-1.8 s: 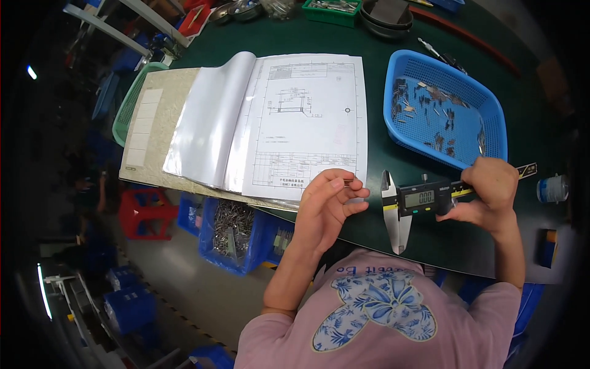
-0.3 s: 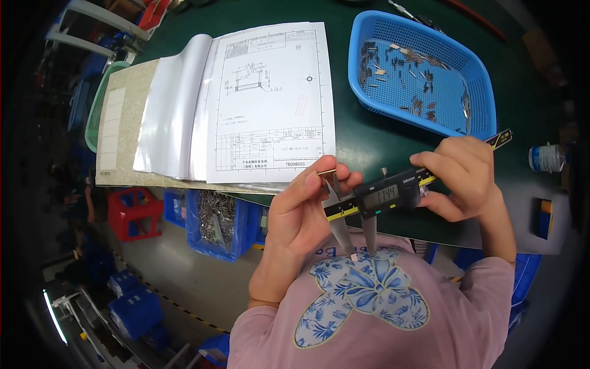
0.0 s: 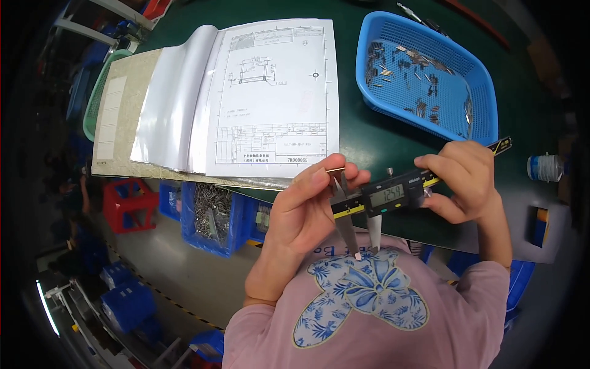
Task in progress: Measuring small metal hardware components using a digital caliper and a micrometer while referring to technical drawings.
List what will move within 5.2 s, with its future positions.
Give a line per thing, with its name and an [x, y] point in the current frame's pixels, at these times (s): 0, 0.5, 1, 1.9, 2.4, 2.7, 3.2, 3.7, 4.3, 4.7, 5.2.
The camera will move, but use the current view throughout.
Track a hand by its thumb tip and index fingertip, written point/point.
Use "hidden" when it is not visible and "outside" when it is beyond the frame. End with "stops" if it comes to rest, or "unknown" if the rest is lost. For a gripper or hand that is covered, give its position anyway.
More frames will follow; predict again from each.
digital caliper: [410, 188] [410, 187] [406, 188] [498, 120] [511, 118] [499, 109] [458, 101] [434, 119] [432, 142] [439, 175] [433, 193]
small flat metal part: hidden hidden hidden hidden hidden hidden [452, 133] [412, 143] [367, 139] [334, 137] [347, 150]
left hand: [312, 177]/[335, 158] [315, 175]/[338, 159] [310, 176]/[334, 158] [392, 70]/[409, 72] [389, 64]/[390, 62] [393, 70]/[391, 63] [447, 130]/[442, 125] [397, 141]/[407, 135] [341, 137]/[350, 133] [318, 143]/[332, 128] [324, 157]/[345, 140]
right hand: [420, 203]/[429, 162] [419, 202]/[429, 161] [420, 201]/[425, 163] [495, 143]/[505, 126] [512, 135]/[519, 123] [503, 133]/[509, 121] [448, 136]/[447, 124] [422, 146]/[422, 141] [439, 168]/[451, 139] [439, 190]/[480, 177] [435, 208]/[476, 177]

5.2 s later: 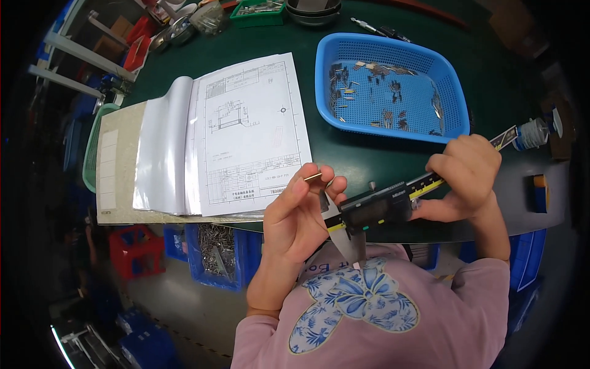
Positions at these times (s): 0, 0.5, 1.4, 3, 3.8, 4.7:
digital caliper: [402, 196] [398, 195] [401, 192] [362, 195] [350, 198] [344, 185]
small flat metal part: [313, 176] [318, 184] [322, 188] [288, 192] [276, 196] [275, 181]
left hand: [294, 186]/[308, 168] [296, 193]/[313, 173] [302, 197]/[319, 178] [272, 200]/[284, 184] [262, 203]/[272, 189] [266, 188]/[279, 171]
right hand: [407, 209]/[441, 170] [406, 208]/[423, 165] [410, 206]/[422, 164] [382, 204]/[387, 173] [372, 210]/[377, 178] [366, 195]/[366, 166]

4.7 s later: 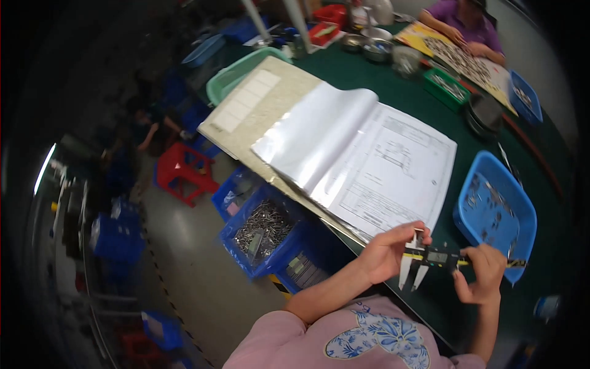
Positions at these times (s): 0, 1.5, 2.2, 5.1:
digital caliper: [452, 260] [452, 268] [444, 266] [408, 193]
small flat metal part: [419, 230] [409, 237] hidden hidden
left hand: [411, 230]/[423, 225] [397, 235]/[411, 229] unknown
right hand: [459, 274]/[471, 257] [455, 280]/[469, 265] [447, 278]/[462, 264] [420, 282]/[428, 258]

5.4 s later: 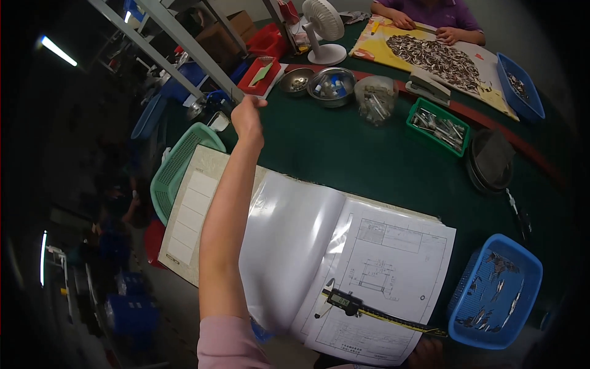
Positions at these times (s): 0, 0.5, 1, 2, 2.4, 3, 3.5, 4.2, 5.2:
light green notepad: [261, 74] [260, 73] [167, 92] [191, 197] outside [443, 363] stops
black pen: hidden hidden hidden [261, 161] outside outside [462, 364] stops
left hand: [254, 101]/[260, 101] [260, 80]/[252, 77] [164, 90]/[168, 90] [191, 164]/[213, 150] [413, 368]/[422, 361] [426, 368]/[435, 356] outside/[434, 360] outside/[437, 362] outside/[433, 362]
right hand: [407, 361]/[409, 351] [402, 350]/[403, 342] [407, 340]/[406, 331] [398, 361]/[406, 344] outside/[428, 367] outside/[467, 365] [441, 357]/[448, 357] [446, 356]/[454, 357] [444, 358]/[451, 362]

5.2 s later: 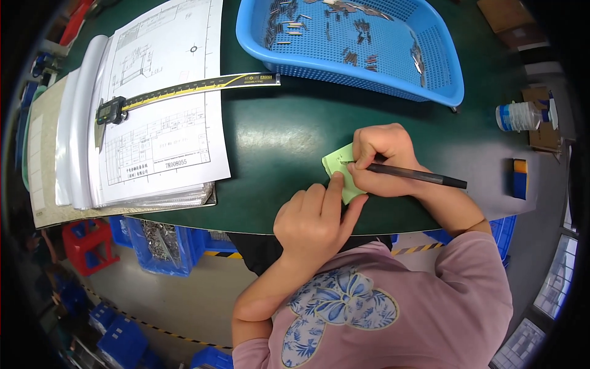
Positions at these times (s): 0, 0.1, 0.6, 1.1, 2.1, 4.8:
black pen: [406, 173] [407, 174] [405, 186] [413, 159] [402, 159] [402, 164]
right hand: [355, 167]/[373, 166] [355, 166]/[373, 166] [355, 171]/[374, 171] [368, 141]/[370, 145] [354, 156]/[376, 151] [350, 165]/[372, 159]

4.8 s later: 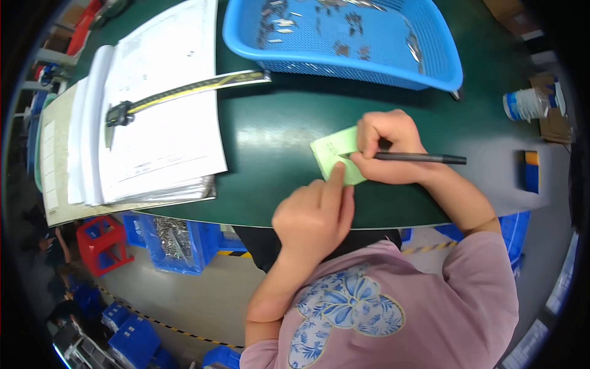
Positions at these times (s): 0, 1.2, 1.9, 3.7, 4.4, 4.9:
black pen: [406, 157] [419, 153] [420, 155] [420, 154] [420, 159] [414, 165]
right hand: [354, 158]/[376, 153] [372, 143]/[393, 143] [377, 148]/[396, 146] [372, 150]/[393, 147] [372, 155]/[391, 153] [378, 138]/[396, 143]

